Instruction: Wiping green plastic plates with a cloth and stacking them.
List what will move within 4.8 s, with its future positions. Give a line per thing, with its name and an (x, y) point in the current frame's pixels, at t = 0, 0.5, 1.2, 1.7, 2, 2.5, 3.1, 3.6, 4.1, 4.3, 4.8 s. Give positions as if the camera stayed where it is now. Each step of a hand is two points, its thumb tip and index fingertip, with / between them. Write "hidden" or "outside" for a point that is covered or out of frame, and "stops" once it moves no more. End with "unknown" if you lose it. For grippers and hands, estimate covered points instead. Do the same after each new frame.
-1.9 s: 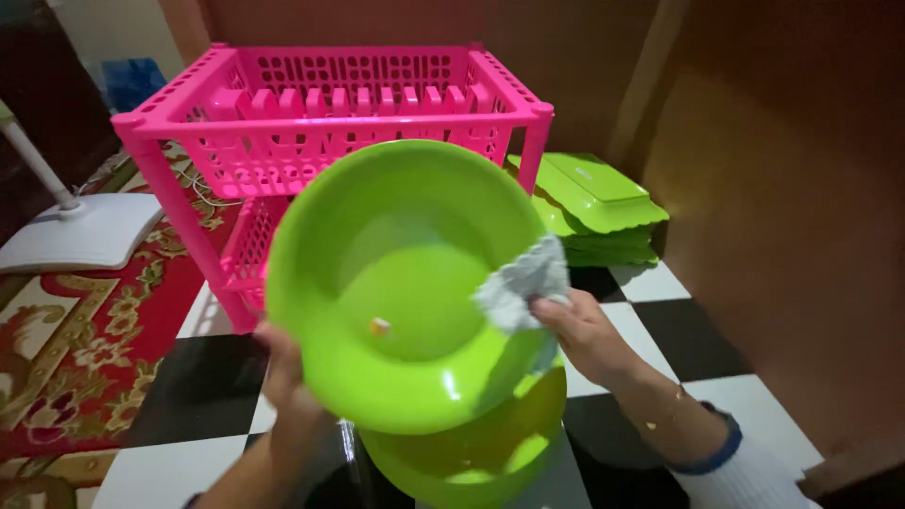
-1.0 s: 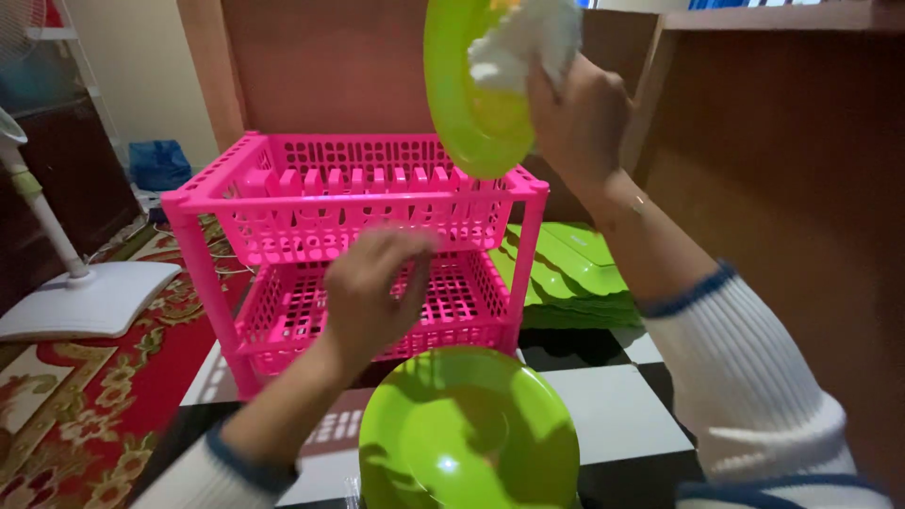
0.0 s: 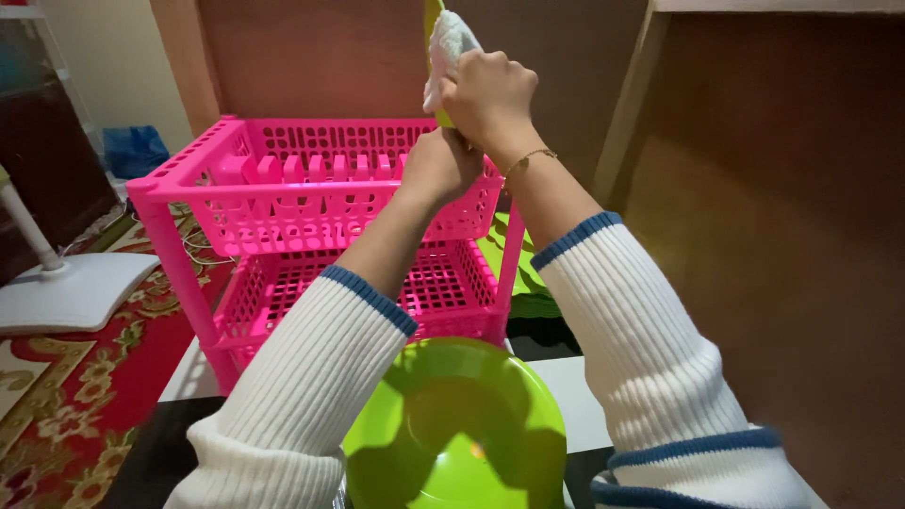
round green plastic plate: (433, 49) (424, 70) (419, 87) (419, 86) (418, 85) (419, 93) (443, 134) (439, 116) (420, 93) (425, 91) (421, 110)
white wiping cloth: (448, 54) (427, 70) (420, 65) (416, 61) (419, 69) (424, 84) (408, 98) (411, 71) (424, 78) hidden hidden
left hand: (476, 140)/(466, 149) (473, 148)/(462, 148) (473, 146)/(464, 148) (471, 147)/(464, 136) (482, 138)/(471, 115) (482, 147)/(468, 129) (452, 175)/(429, 201) (444, 174)/(424, 191) (454, 159)/(443, 171) (453, 175)/(446, 177) (457, 178)/(453, 180)
right hand: (444, 80)/(466, 78) (439, 78)/(450, 70) (429, 71)/(437, 58) (425, 77)/(438, 64) (427, 87)/(435, 78) (426, 116)/(439, 70) (421, 101)/(434, 87) (433, 83)/(443, 97) (417, 104)/(445, 72) (435, 93)/(447, 82) (439, 98)/(441, 95)

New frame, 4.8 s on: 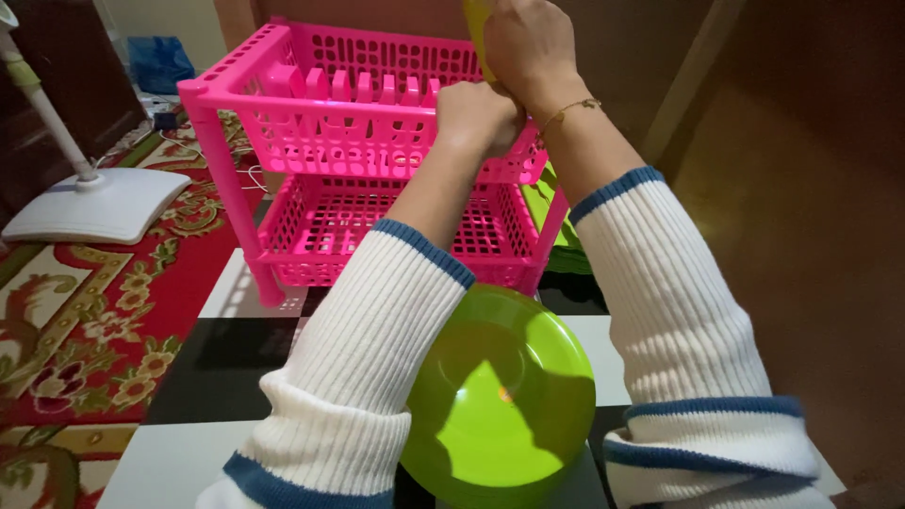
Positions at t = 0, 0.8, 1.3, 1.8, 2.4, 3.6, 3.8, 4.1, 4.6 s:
round green plastic plate: (478, 31) hidden hidden (505, 32) (487, 30) outside (377, 0) (299, 6) hidden
white wiping cloth: hidden hidden hidden hidden hidden outside outside (314, 27) (300, 56)
left hand: (509, 116)/(504, 119) (510, 101)/(502, 113) (533, 90)/(500, 121) (531, 80)/(510, 102) (524, 97)/(516, 108) (538, 123)/(523, 112) (543, 156)/(529, 102) (536, 165)/(530, 115) (502, 137)/(527, 121)

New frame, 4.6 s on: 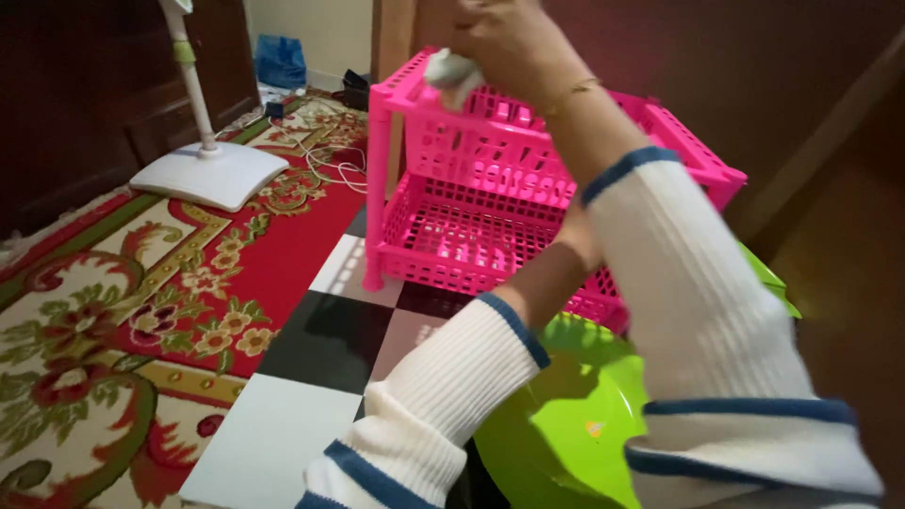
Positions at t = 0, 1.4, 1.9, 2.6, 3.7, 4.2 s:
round green plastic plate: hidden (658, 47) (666, 50) hidden (734, 114) (734, 114)
round green plastic plate: (573, 421) (573, 421) (573, 421) (573, 421) (547, 394) (538, 379)
white wiping cloth: (452, 73) hidden (681, 30) hidden (614, 385) (534, 313)
left hand: (616, 174)/(644, 163) (646, 200)/(646, 151) (686, 134)/(674, 119) (665, 134)/(657, 128) (495, 331)/(510, 299) (468, 319)/(499, 326)
right hand: (470, 55)/(466, 54) (698, 32)/(701, 40) (674, 22)/(692, 39) (652, 63)/(661, 64) (618, 434)/(601, 401) (550, 359)/(541, 338)

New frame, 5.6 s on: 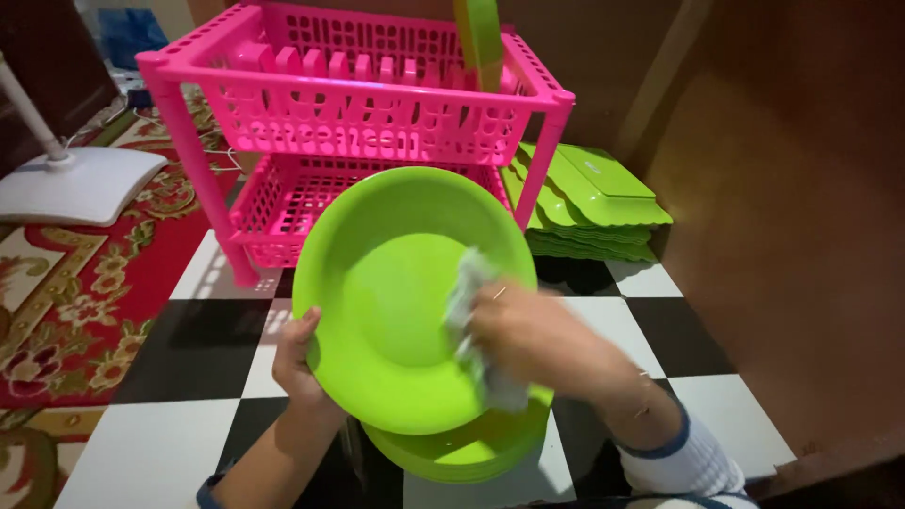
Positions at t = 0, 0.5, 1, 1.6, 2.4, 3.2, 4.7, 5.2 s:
round green plastic plate: (414, 300) (407, 295) (443, 323) (459, 336) (428, 314) (379, 283) (453, 303) (374, 255)
white wiping cloth: (478, 325) (473, 276) (410, 288) (412, 303) (442, 266) (449, 271) (410, 374) (430, 322)
left hand: (331, 333)/(340, 309) (331, 338)/(343, 310) (370, 366)/(353, 337) (345, 333)/(382, 311) (340, 353)/(368, 322) (271, 317)/(319, 278) (325, 293)/(371, 278) (283, 311)/(319, 286)
right hand: (487, 349)/(480, 339) (499, 305)/(471, 261) (411, 330)/(395, 274) (409, 352)/(402, 285) (423, 324)/(424, 247) (439, 328)/(440, 245) (415, 387)/(374, 347) (442, 314)/(430, 258)

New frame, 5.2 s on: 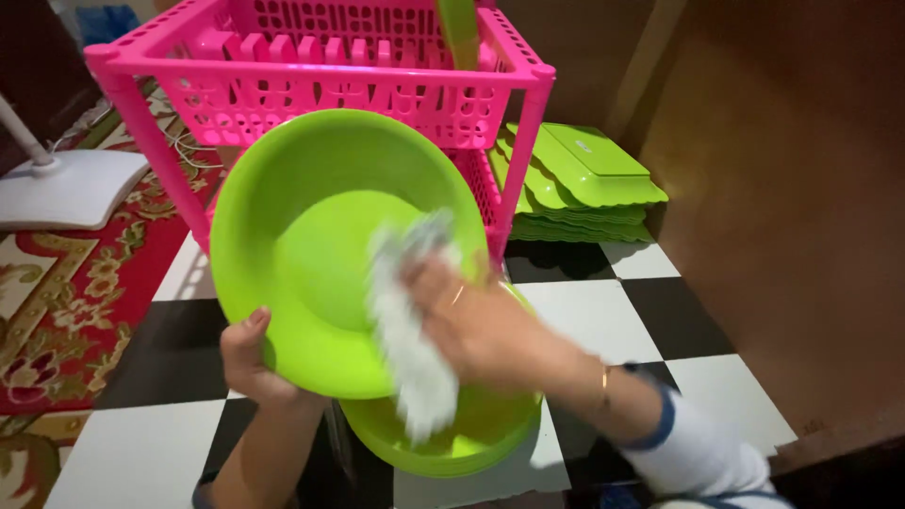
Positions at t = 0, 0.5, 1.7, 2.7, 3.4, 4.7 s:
round green plastic plate: (349, 254) (334, 256) (408, 244) (443, 284) (408, 281) (426, 272)
white wiping cloth: (410, 322) (392, 337) (579, 274) (379, 266) (426, 206) (389, 255)
left hand: (256, 319)/(294, 290) (280, 332)/(279, 320) (220, 289)/(173, 257) (315, 336)/(350, 306) (320, 345)/(325, 320) (276, 316)/(320, 303)
right hand: (423, 314)/(407, 255) (421, 341)/(397, 278) (574, 284)/(551, 222) (362, 379)/(352, 284) (422, 303)/(399, 249) (363, 356)/(350, 278)

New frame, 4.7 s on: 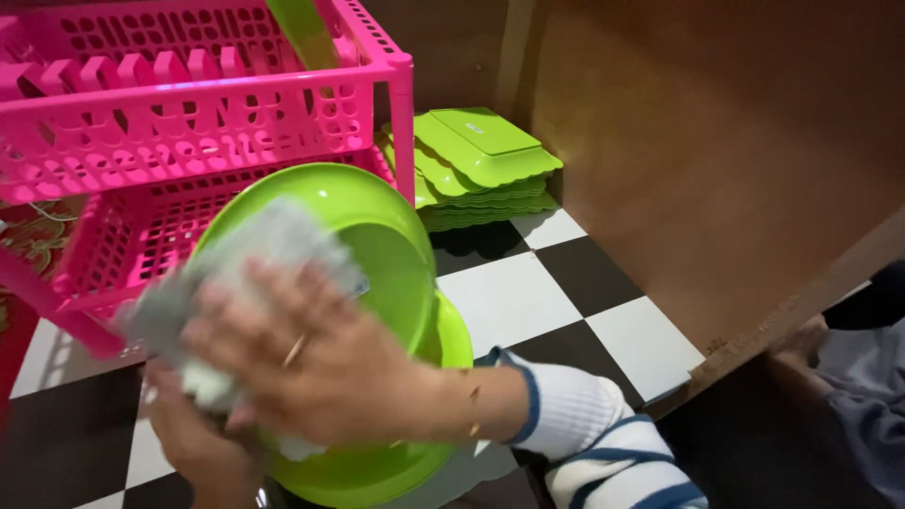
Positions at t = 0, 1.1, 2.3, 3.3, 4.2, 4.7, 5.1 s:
round green plastic plate: (318, 290) (336, 269) (333, 308) (119, 267) (213, 279) (308, 361) (337, 270)
white wiping cloth: (243, 290) (281, 254) (283, 260) (251, 305) (262, 350) (440, 312) (433, 342)
left hand: (138, 382)/(198, 351) (180, 290)/(229, 274) (187, 393)/(270, 338) outside (10, 363)/(74, 299) (155, 358)/(225, 351) (66, 394)/(155, 280)
right hand: (237, 406)/(193, 328) (254, 439)/(207, 294) (279, 372)/(229, 295) (232, 413)/(196, 328) (288, 433)/(214, 418) (431, 262)/(414, 200) (460, 341)/(460, 329)

